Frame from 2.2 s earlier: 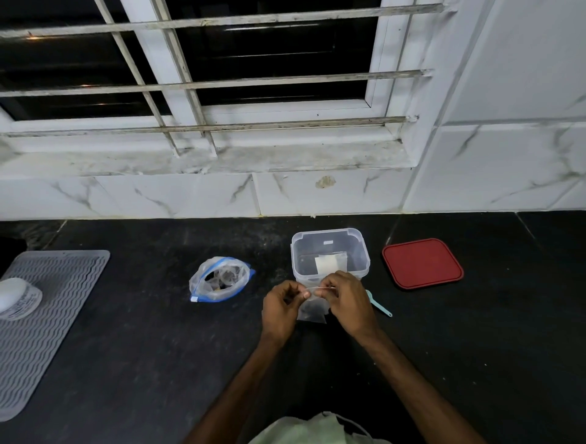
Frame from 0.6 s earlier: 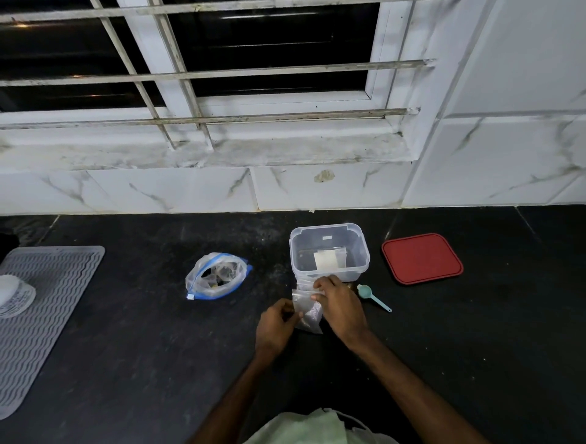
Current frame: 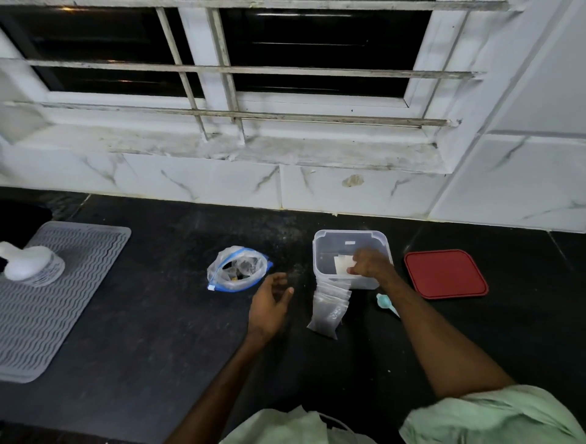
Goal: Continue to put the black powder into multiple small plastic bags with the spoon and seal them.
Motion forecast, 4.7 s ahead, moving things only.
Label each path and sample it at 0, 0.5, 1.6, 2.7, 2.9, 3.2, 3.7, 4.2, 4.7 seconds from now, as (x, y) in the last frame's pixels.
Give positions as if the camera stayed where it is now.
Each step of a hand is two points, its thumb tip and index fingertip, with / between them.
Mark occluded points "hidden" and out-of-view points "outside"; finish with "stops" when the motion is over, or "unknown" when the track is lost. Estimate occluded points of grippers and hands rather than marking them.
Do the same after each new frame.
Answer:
small clear zip bag: (345, 264) (337, 256) (279, 282) (284, 333) (300, 339) stops
left hand: (292, 291)/(285, 276) (287, 273)/(286, 264) (262, 270)/(264, 270) (289, 292)/(291, 308) (301, 293)/(305, 299) (317, 299)/(317, 296) (321, 300)/(319, 301) (320, 300)/(320, 301) (319, 298)/(319, 293)
right hand: (346, 267)/(355, 258) (351, 241)/(353, 232) (330, 304)/(330, 294) (329, 304)/(329, 303) (331, 302)/(330, 301) (331, 300)/(330, 299) (325, 300)/(326, 300) (329, 296)/(333, 296) (340, 299)/(346, 301)

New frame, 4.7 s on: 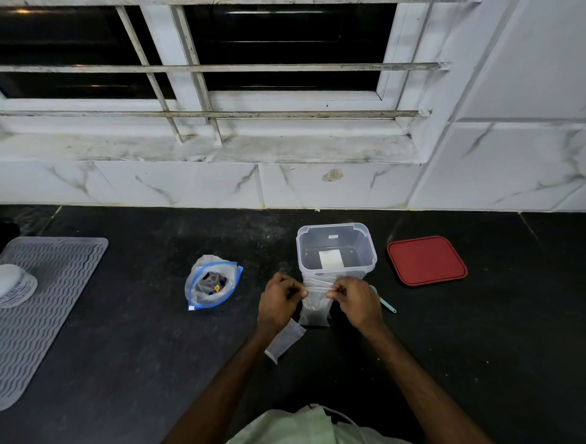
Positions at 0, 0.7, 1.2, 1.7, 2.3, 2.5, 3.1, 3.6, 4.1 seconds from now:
small clear zip bag: (316, 308) (305, 322) stops
small clear zip bag: (287, 340) (282, 340) (276, 342) (275, 341) (278, 298) (281, 295) (287, 292) (287, 288) (279, 284)
left hand: (305, 294)/(305, 289) (282, 321)/(277, 309) (278, 325)/(275, 319) (274, 318)/(275, 314) (273, 285)/(265, 279) (290, 294)/(287, 297) (282, 296)/(284, 296) (285, 290)/(285, 291) (284, 287)/(280, 290)
right hand: (326, 293)/(332, 295) (309, 266)/(317, 258) (298, 277)/(301, 267) (296, 278)/(299, 273) (287, 294)/(293, 297) (294, 299)/(300, 300) (283, 297)/(284, 299) (285, 291)/(287, 295) (288, 280)/(287, 270)

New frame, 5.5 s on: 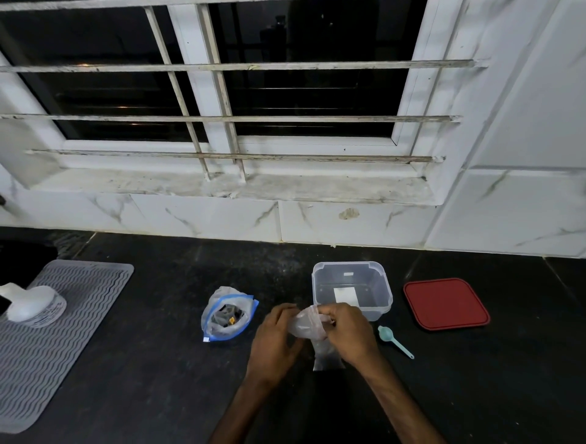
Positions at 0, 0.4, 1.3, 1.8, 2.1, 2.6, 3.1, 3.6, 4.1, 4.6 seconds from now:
small clear zip bag: (309, 323) (313, 328) (314, 359) (317, 362) (320, 368) (311, 387) stops
light blue plastic spoon: (395, 341) (395, 341) (391, 337) (404, 322) (416, 313) (401, 275) (227, 317) (230, 306) (227, 311) (239, 308)
blue-zip bag of black powder: (228, 315) (228, 315) (228, 315) (228, 315) (228, 315) (228, 315) (230, 312) (229, 309) (233, 309) (237, 305)
left hand: (307, 339)/(301, 307) (324, 341)/(314, 311) (337, 359)/(320, 345) (349, 369)/(312, 341) (351, 384)/(312, 347) (282, 351)/(248, 336) (223, 314)/(210, 299) (219, 310)/(210, 307) (218, 312)/(219, 304) (229, 307)/(218, 299)
right hand: (318, 320)/(309, 311) (315, 322)/(314, 311) (394, 341)/(405, 332) (407, 328)/(407, 330) (416, 322)/(416, 323) (403, 285)/(402, 279) (237, 317)/(239, 307) (236, 311)/(248, 288) (235, 308)/(239, 305) (237, 314)/(245, 300)

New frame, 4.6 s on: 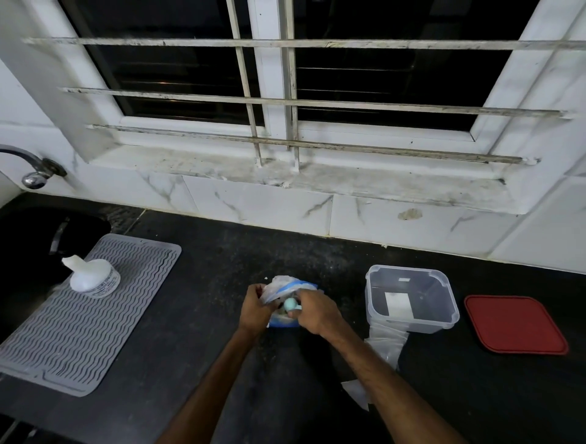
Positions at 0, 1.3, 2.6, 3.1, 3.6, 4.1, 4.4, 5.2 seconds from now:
light blue plastic spoon: (292, 305) (295, 297) (292, 296) (291, 304) (291, 302) (286, 316) (285, 310) (295, 316)
left hand: (280, 302)/(269, 292) (262, 298)/(267, 283) (266, 302)/(262, 291) (280, 299)/(275, 300) (279, 299)/(273, 301) (269, 300)/(267, 299) (273, 300)/(272, 298) (290, 307)/(275, 301)
right hand: (289, 311)/(295, 296) (298, 307)/(300, 300) (297, 304)/(302, 298) (293, 312)/(300, 303) (296, 307)/(300, 305) (298, 321)/(293, 314) (296, 316)/(292, 310) (311, 316)/(308, 310)

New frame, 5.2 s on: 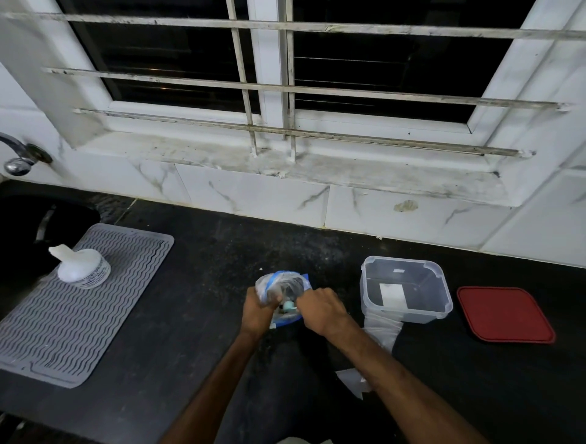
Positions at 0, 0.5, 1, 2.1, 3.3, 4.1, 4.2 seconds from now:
small clear zip bag: (353, 382) (353, 382) (353, 382) (353, 382) (353, 382) (379, 369) (380, 366)
light blue plastic spoon: (290, 307) (277, 296) (284, 306) (294, 317) (307, 317) (411, 356) (410, 358)
blue-zip bag of black powder: (283, 297) (276, 292) (281, 299) (286, 312) (281, 316) (276, 325) (276, 325)
left hand: (285, 298)/(271, 292) (266, 291)/(261, 289) (277, 309)/(263, 293) (284, 320)/(268, 310) (280, 319)/(246, 304) (398, 386)/(376, 367) (400, 382)/(379, 363)
right hand: (307, 306)/(304, 300) (296, 300)/(284, 290) (301, 307)/(299, 305) (294, 324)/(297, 326) (312, 313)/(307, 326) (409, 354)/(405, 366) (410, 361)/(407, 370)

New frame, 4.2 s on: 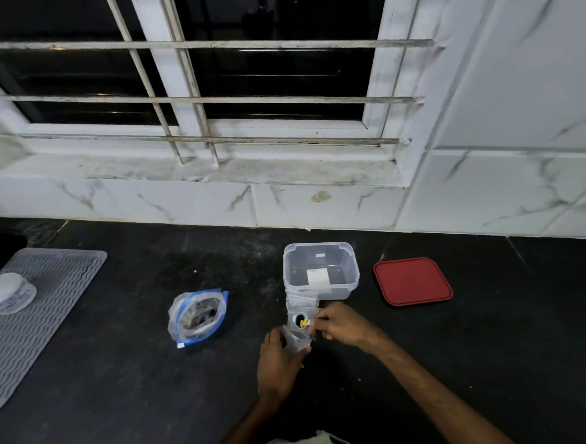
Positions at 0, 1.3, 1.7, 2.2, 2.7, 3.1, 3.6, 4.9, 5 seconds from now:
small clear zip bag: (297, 340) (293, 331) (299, 333) (296, 331) (295, 335) (299, 332) stops
light blue plastic spoon: (306, 321) (295, 312) (296, 319) (313, 309) (337, 315) (352, 321) stops
left hand: (310, 350)/(295, 337) (310, 334)/(288, 320) (313, 331)/(292, 320) (311, 338)/(290, 321) (300, 330)/(291, 332) (290, 326)/(292, 328) (294, 315)/(295, 316) (295, 321)/(298, 317) (295, 321)/(298, 317)
right hand: (311, 326)/(310, 336) (311, 311)/(306, 312) (312, 319)/(299, 314) (324, 314)/(318, 315) (341, 311)/(346, 301) (308, 317)/(310, 321) (303, 316)/(307, 312) (302, 317)/(302, 318) (301, 316)/(301, 318)

